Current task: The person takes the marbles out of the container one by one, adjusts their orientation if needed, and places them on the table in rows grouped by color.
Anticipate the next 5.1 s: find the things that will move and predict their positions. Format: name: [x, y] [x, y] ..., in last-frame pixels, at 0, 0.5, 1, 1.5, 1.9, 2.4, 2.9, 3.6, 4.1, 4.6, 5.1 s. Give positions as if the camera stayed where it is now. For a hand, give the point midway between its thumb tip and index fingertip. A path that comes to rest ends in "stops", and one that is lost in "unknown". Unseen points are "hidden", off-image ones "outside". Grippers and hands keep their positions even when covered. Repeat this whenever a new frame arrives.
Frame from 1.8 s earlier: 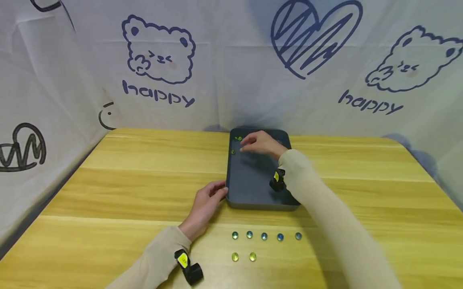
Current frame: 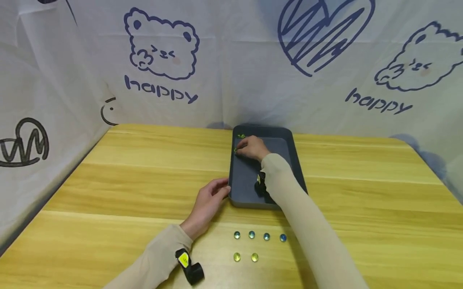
yellow glass marble: [236, 150] [236, 151] [236, 151] [237, 151] [238, 141] [242, 138] [244, 145] [245, 161] [248, 173] [248, 183] [251, 197]
right hand: [235, 149] [235, 151] [235, 150] [236, 149] [236, 141] [239, 140] [242, 146] [244, 162] [247, 173] [246, 183] [248, 197]

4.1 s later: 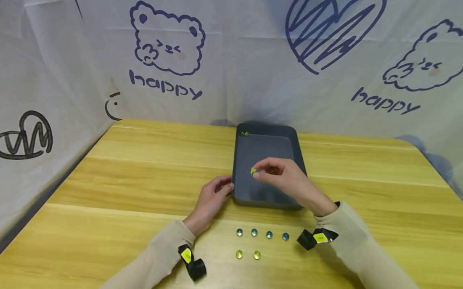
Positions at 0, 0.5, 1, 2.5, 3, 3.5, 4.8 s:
yellow glass marble: [253, 171] [253, 181] [256, 196] [275, 255] [275, 265] [272, 258] [272, 256]
right hand: [251, 171] [251, 181] [253, 196] [271, 249] [273, 258] [267, 252] [265, 251]

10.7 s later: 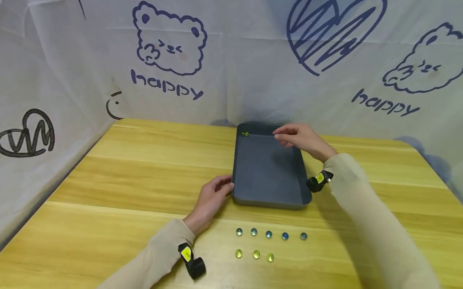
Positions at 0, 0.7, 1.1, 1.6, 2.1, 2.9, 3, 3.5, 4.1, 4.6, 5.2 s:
yellow glass marble: [247, 134] [247, 134] [247, 134] [245, 135] [244, 137] [245, 138] [245, 138] [246, 137] [246, 131] [251, 125] [255, 126]
right hand: [271, 135] [255, 129] [248, 132] [244, 135] [242, 137] [244, 138] [243, 138] [244, 136] [243, 130] [248, 127] [252, 128]

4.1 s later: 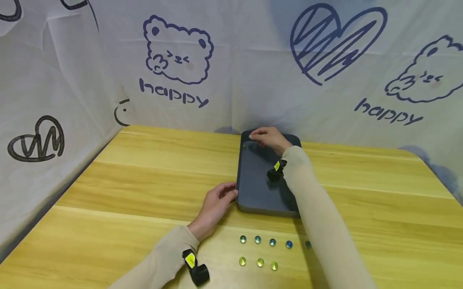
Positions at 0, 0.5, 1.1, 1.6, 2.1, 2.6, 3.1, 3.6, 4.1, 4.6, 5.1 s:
yellow glass marble: [250, 137] [255, 132] [259, 133] [262, 145] [267, 162] [268, 170] [270, 188] [276, 207] [286, 220] [291, 239] [291, 249]
right hand: [247, 137] [252, 133] [256, 134] [260, 146] [265, 163] [265, 169] [267, 186] [273, 202] [282, 215] [287, 234] [287, 244]

